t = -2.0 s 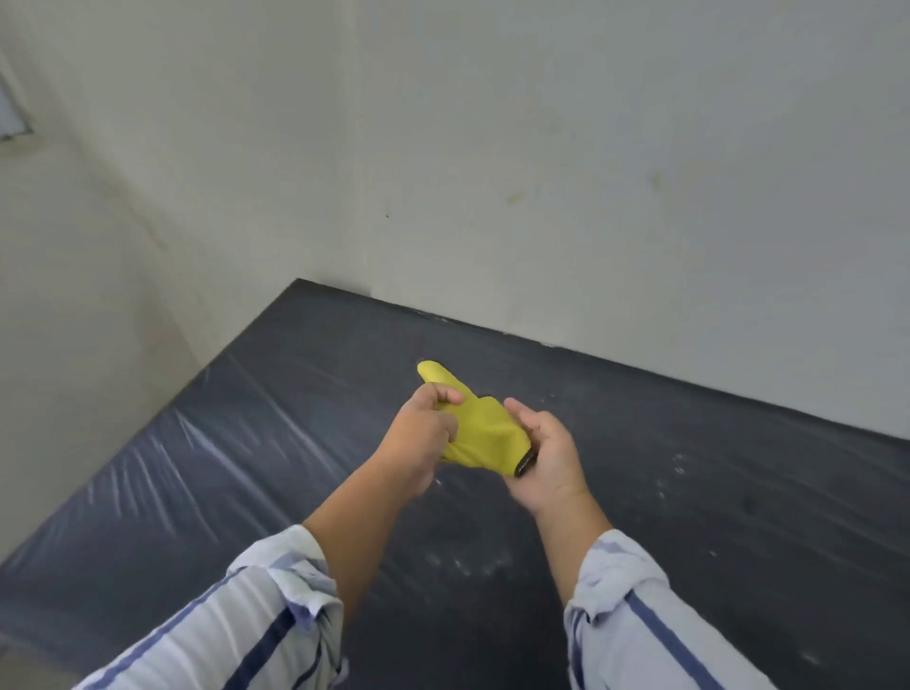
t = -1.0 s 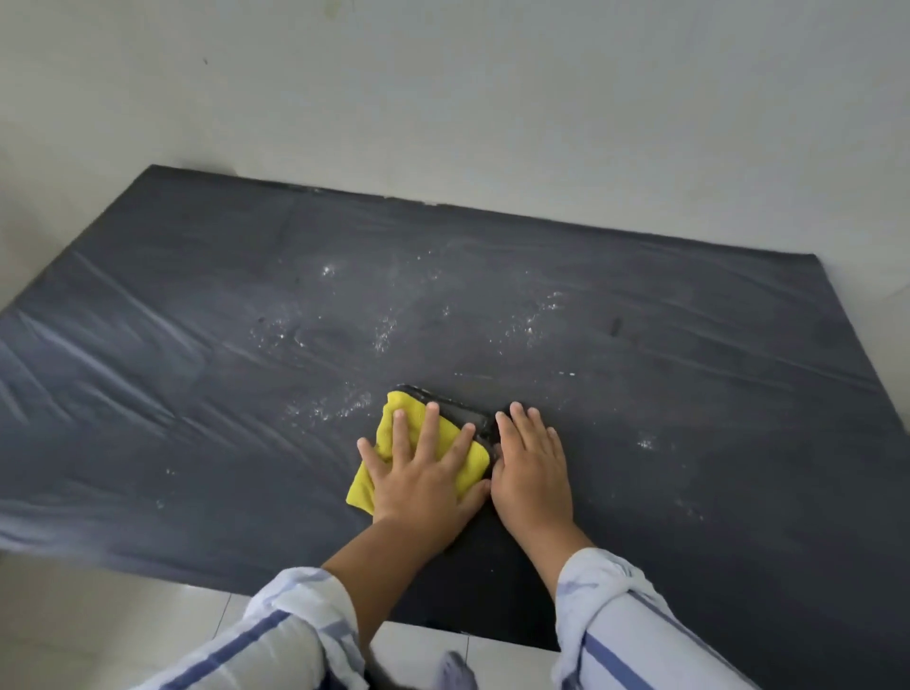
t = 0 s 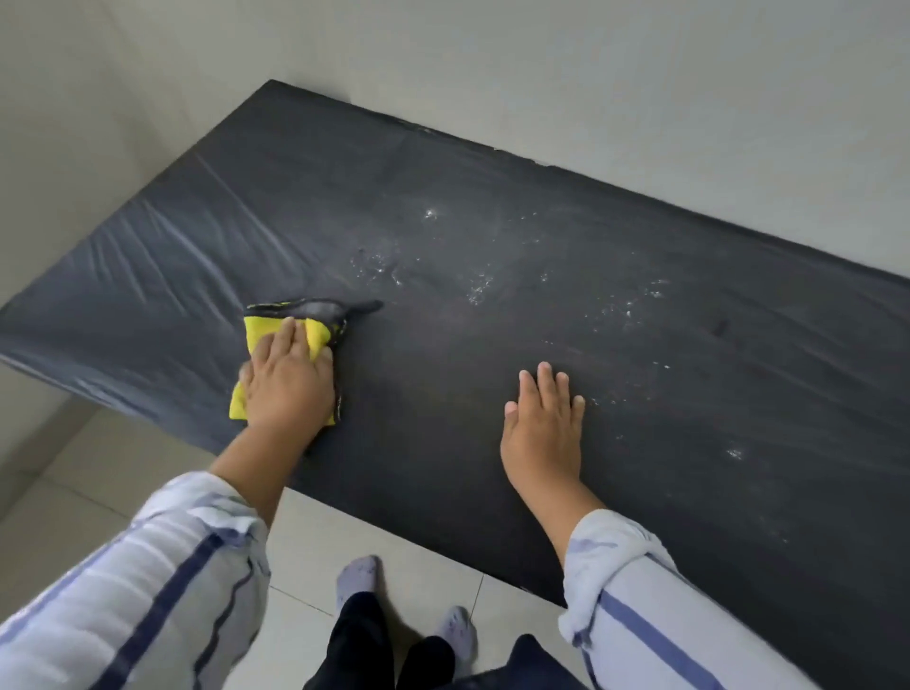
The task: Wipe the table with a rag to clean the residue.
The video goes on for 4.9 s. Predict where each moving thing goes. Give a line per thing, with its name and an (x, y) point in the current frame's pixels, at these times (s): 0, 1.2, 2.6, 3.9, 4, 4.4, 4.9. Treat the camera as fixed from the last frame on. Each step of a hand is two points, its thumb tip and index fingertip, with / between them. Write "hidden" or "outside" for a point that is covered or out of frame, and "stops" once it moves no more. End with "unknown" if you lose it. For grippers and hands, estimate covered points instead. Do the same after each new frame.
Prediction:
yellow and gray rag: (289, 356) (288, 301) (372, 211) (379, 185) (299, 169) (323, 188) (227, 180)
left hand: (324, 348)/(295, 324) (299, 321)/(289, 290) (390, 216)/(375, 212) (385, 193)/(380, 172) (306, 178)/(294, 160) (335, 210)/(325, 190) (250, 194)/(232, 181)
right hand: (514, 400)/(527, 365) (412, 348)/(419, 326) (545, 291)/(550, 266) (411, 212)/(418, 192) (404, 208)/(417, 189) (405, 211)/(418, 193) (346, 226)/(351, 205)

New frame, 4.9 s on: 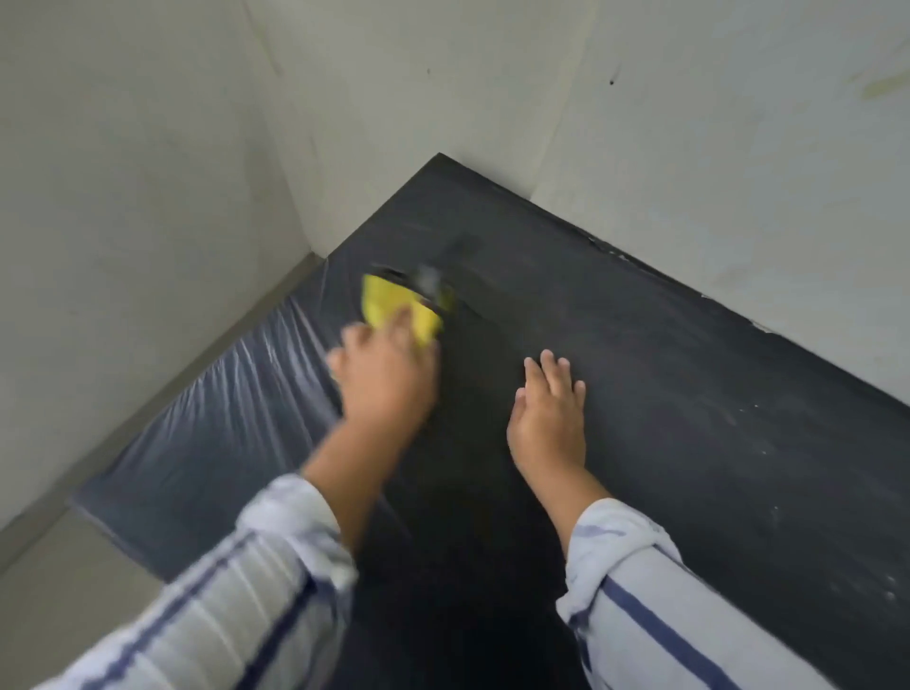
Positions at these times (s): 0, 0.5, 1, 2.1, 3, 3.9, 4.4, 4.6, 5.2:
yellow and gray rag: (400, 313) (219, 332) (103, 395) (380, 473) (637, 444) (701, 359) (768, 453) outside (863, 588)
left hand: (426, 338)/(402, 310) (247, 337)/(225, 328) (141, 397)/(115, 389) (313, 421)/(302, 387) (506, 403)/(494, 357) (615, 355)/(607, 316) (674, 402)/(664, 359) (672, 405)/(660, 362) (702, 496)/(699, 447)
right hand: (527, 387)/(532, 354) (507, 389)/(513, 358) (430, 406)/(432, 371) (340, 482)/(364, 453) (672, 448)/(676, 435) (697, 361)/(698, 338) (772, 474)/(773, 456) outside (881, 620)/(869, 595)

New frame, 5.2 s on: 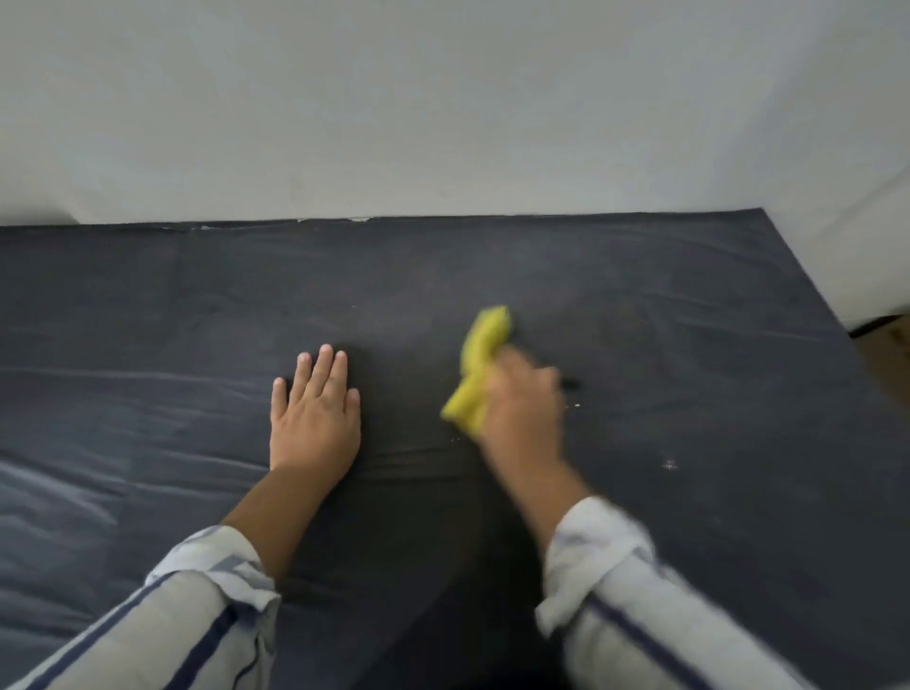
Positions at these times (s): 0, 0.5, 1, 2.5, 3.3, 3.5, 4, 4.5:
yellow and gray rag: (483, 373) (502, 448) (512, 558) (816, 554) (729, 439) (817, 393) (803, 354) (712, 309)
left hand: (350, 389)/(334, 352) (363, 483)/(343, 433) (356, 555)/(338, 498) (582, 542)/(553, 485) (604, 452)/(578, 410) (601, 453)/(575, 411) (588, 411)/(559, 375) (536, 341)/(514, 309)
right hand: (495, 388)/(496, 374) (504, 460)/(513, 442) (512, 562)/(519, 539) (810, 550)/(828, 512) (744, 449)/(738, 428) (806, 382)/(821, 353) (802, 346)/(796, 326) (711, 303)/(714, 298)

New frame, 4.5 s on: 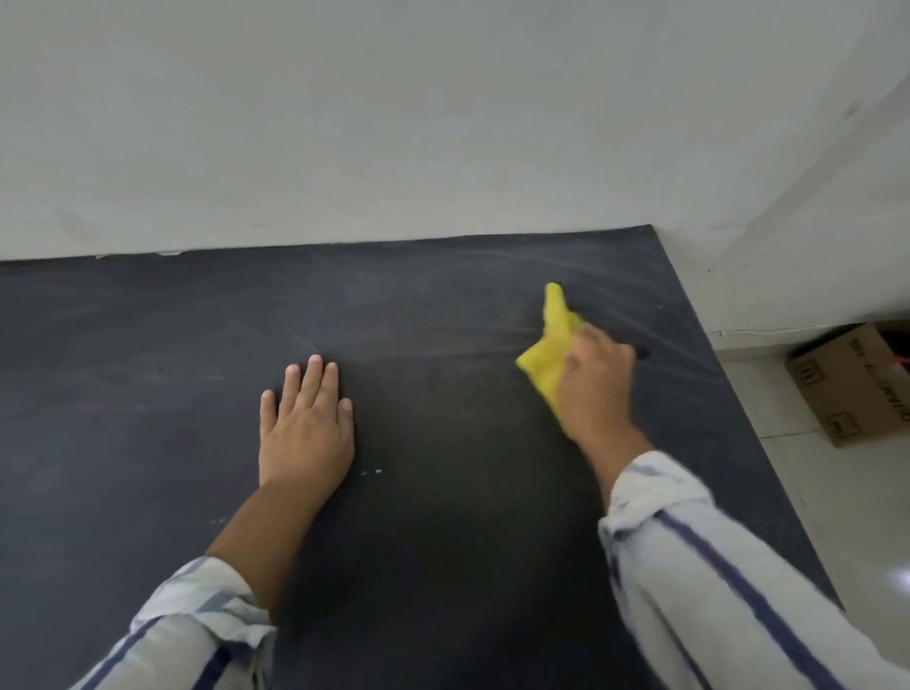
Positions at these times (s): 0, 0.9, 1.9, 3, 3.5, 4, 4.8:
yellow and gray rag: (556, 353) (517, 276) (590, 273) (563, 348) (587, 426) (606, 516) (836, 651)
left hand: (342, 396)/(326, 357) (344, 311)/(325, 278) (464, 307)/(442, 275) (482, 333)/(469, 291) (509, 414)/(481, 372) (508, 483)/(482, 432) (527, 648)/(489, 575)
right hand: (548, 348)/(564, 338) (493, 266)/(519, 253) (566, 271)/(588, 228) (570, 359)/(573, 328) (586, 432)/(597, 404) (644, 532)/(623, 500) (869, 663)/(845, 617)

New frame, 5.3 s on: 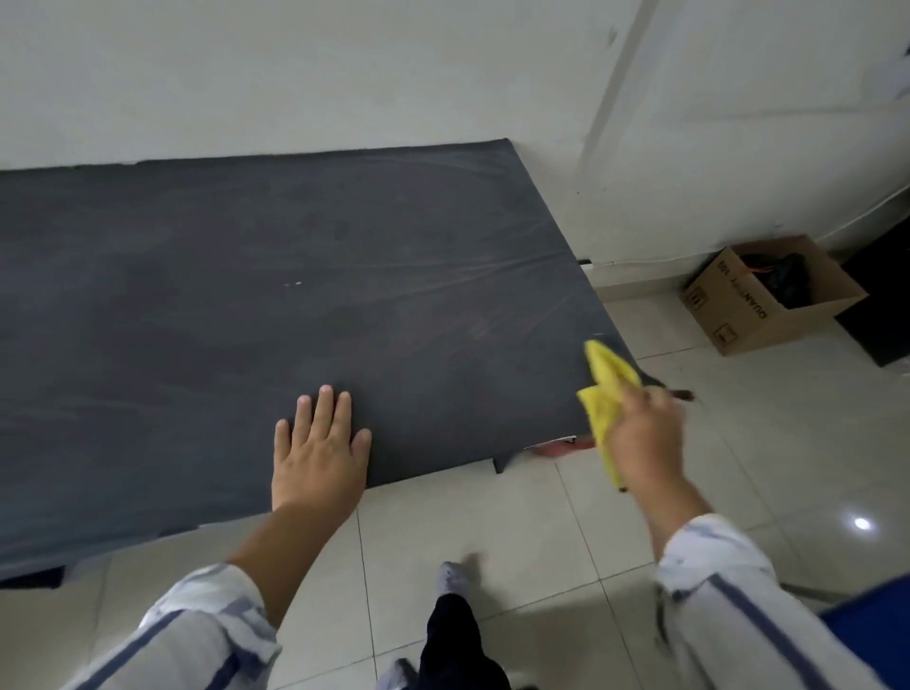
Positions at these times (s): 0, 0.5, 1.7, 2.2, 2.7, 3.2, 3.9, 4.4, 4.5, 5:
yellow and gray rag: (610, 403) (391, 425) (109, 429) outside outside outside outside outside outside outside
left hand: (359, 424)/(338, 384) (370, 424)/(355, 417) (134, 432)/(139, 438) outside outside outside outside outside outside outside
right hand: (618, 401)/(616, 388) (418, 400)/(404, 380) (216, 377)/(218, 341) (129, 385)/(136, 352) (119, 386)/(131, 354) outside outside outside outside outside

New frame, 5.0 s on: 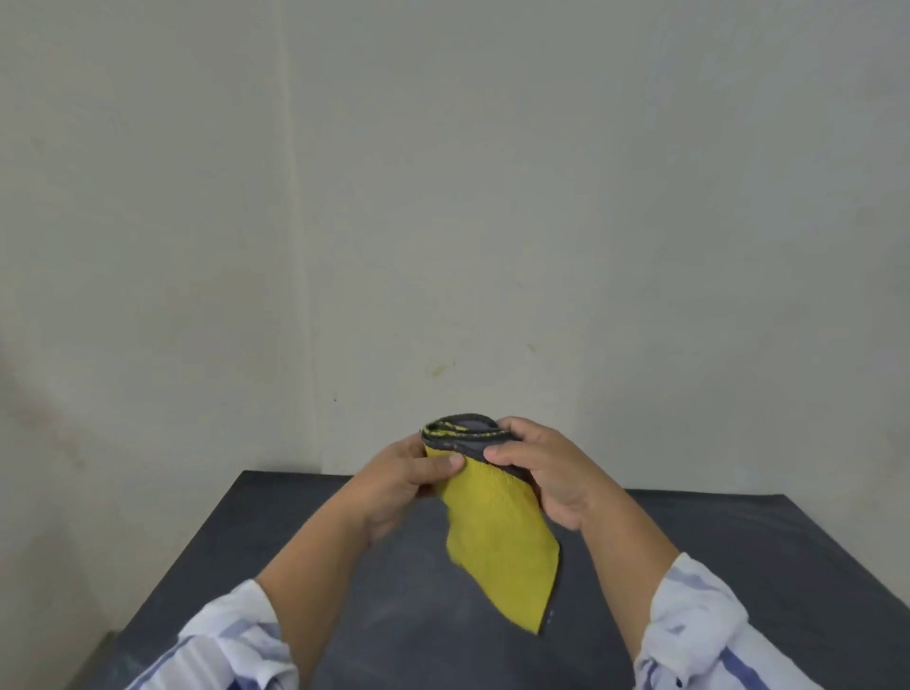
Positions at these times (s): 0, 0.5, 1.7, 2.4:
yellow and gray rag: (492, 512) (512, 481) (360, 534) (294, 513)
left hand: (468, 461)/(477, 443) (500, 415)/(504, 414) (327, 515)/(340, 513) (281, 561)/(287, 532)
right hand: (477, 457)/(473, 441) (545, 476)/(541, 434) (381, 501)/(376, 466) (302, 567)/(303, 547)

